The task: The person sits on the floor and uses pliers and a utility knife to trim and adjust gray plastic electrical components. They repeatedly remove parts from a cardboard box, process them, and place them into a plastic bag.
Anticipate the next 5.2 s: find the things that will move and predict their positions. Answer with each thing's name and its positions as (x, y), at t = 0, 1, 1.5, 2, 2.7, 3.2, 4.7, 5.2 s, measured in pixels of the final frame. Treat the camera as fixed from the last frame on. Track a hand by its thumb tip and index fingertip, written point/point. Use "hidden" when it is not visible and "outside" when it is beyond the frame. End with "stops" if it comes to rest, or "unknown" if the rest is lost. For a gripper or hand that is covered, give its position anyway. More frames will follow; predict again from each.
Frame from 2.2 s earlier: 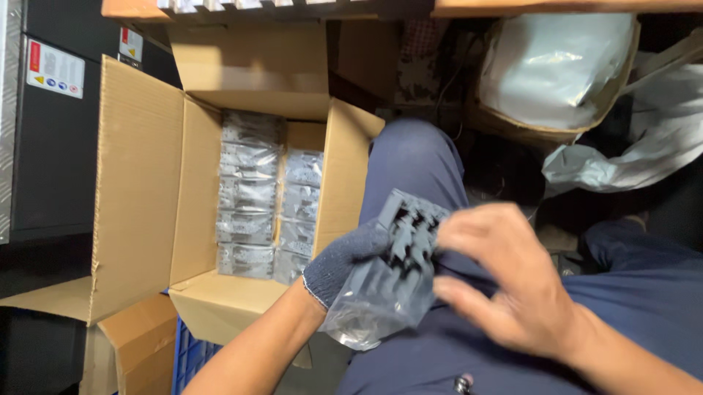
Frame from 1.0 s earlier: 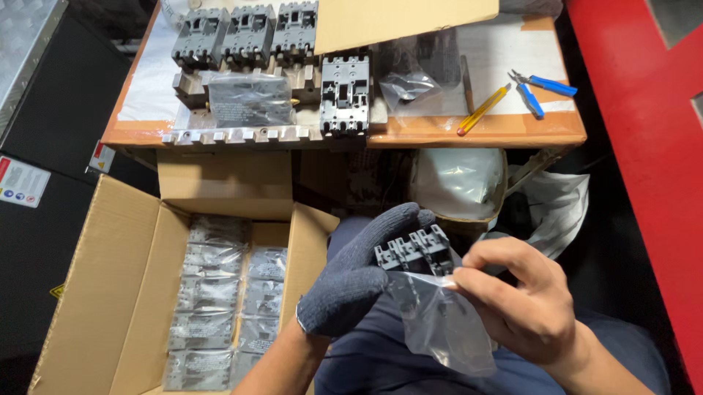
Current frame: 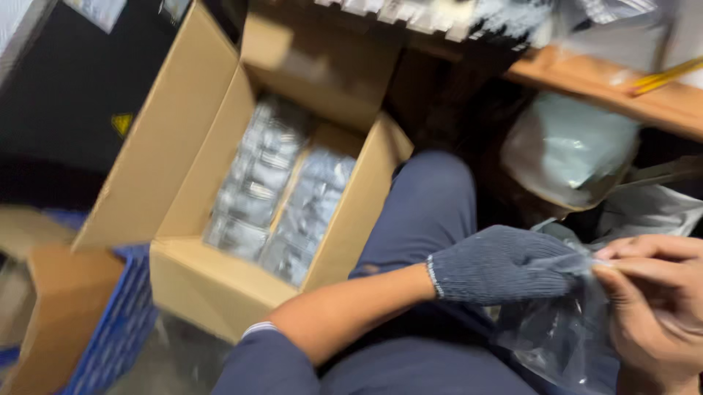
gray plastic breaker housing: (549, 329) (345, 99) (353, 123) (359, 126) (368, 144) stops
clear plastic bag: (551, 318) (347, 97) (353, 123) (359, 126) (368, 144) stops
gray plastic breaker housing: (314, 203) (314, 203) (314, 203) (314, 203) (328, 197) (406, 217) (483, 290) (482, 307)
clear plastic bag: (314, 203) (314, 203) (314, 203) (314, 203) (328, 197) (408, 211) (489, 279) (490, 296)
left hand: (560, 287)/(568, 260) (347, 114)/(347, 82) (367, 137)/(363, 127) (359, 124)/(352, 120) (338, 197)/(299, 176) (376, 267)/(379, 240) (455, 276)/(468, 262) (453, 290)/(480, 297)
right hand: (598, 267)/(614, 270) (463, 254)/(464, 220) (524, 302)/(522, 279) (532, 299)/(532, 277) (529, 308)/(526, 288) (513, 307)/(494, 285) (498, 298)/(478, 258) (552, 284)/(550, 245)

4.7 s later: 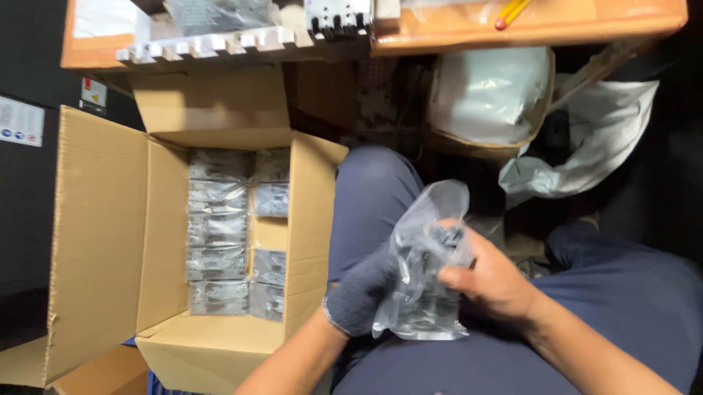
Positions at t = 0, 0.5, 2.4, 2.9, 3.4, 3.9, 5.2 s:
gray plastic breaker housing: (424, 281) (435, 292) hidden (586, 194) (387, 259) (409, 270) (362, 229)
clear plastic bag: (425, 267) (440, 278) (412, 230) (385, 249) (350, 230) (372, 222) (395, 220)
blue-handled cutting pliers: hidden outside outside outside outside outside (397, 283)
left hand: (406, 265)/(422, 239) (411, 280)/(449, 267) (395, 215)/(393, 214) (336, 246)/(336, 260) (347, 254)/(343, 231) (371, 266)/(368, 228) (349, 201)/(401, 191)
right hand: (451, 275)/(427, 233) (494, 240)/(479, 199) unknown

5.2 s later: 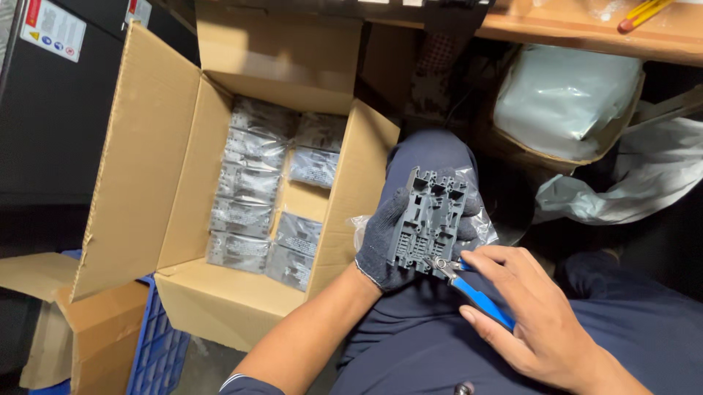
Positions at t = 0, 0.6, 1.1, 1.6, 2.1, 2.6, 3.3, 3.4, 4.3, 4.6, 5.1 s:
gray plastic breaker housing: (428, 222) (430, 223) (431, 224) (432, 222) (429, 225) (427, 227) (428, 226) (425, 226) (560, 220) (531, 228) (522, 230)
clear plastic bag: (467, 219) (470, 224) (471, 223) (471, 222) (471, 224) (470, 223) (466, 212) (464, 213) (447, 227) (425, 230) (426, 225)
blue-handled cutting pliers: (470, 285) (437, 294) (434, 293) (435, 287) (447, 288) (535, 233) outside outside outside stops
left hand: (402, 189)/(456, 191) (406, 192)/(447, 191) (410, 196)/(446, 192) (410, 198)/(442, 192) (405, 194)/(447, 194) (402, 188)/(455, 195) (404, 210)/(447, 182) (403, 208)/(448, 182) (421, 244)/(397, 201) (388, 230)/(374, 198) (378, 227)/(353, 187)
right hand: (470, 315)/(471, 257) (441, 309)/(442, 259) (439, 308)/(440, 260) (437, 300)/(435, 262) (446, 301)/(452, 259) (523, 246)/(555, 210) outside outside (597, 224)/(604, 201) (565, 228)/(572, 207) (564, 226)/(559, 210)

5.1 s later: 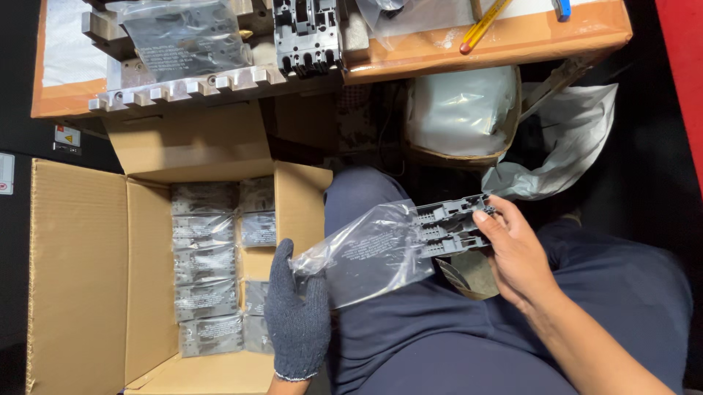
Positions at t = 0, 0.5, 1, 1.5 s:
gray plastic breaker housing: (453, 227) (411, 254) (385, 274) (392, 336)
clear plastic bag: (362, 256) (381, 268) (376, 270) (380, 345)
left hand: (318, 273)/(285, 244) (337, 278)/(315, 244) (331, 273)/(321, 245) (312, 334)/(373, 271)
right hand: (482, 214)/(478, 198) (444, 245)/(444, 216) (425, 275)/(417, 229) (473, 324)/(417, 307)

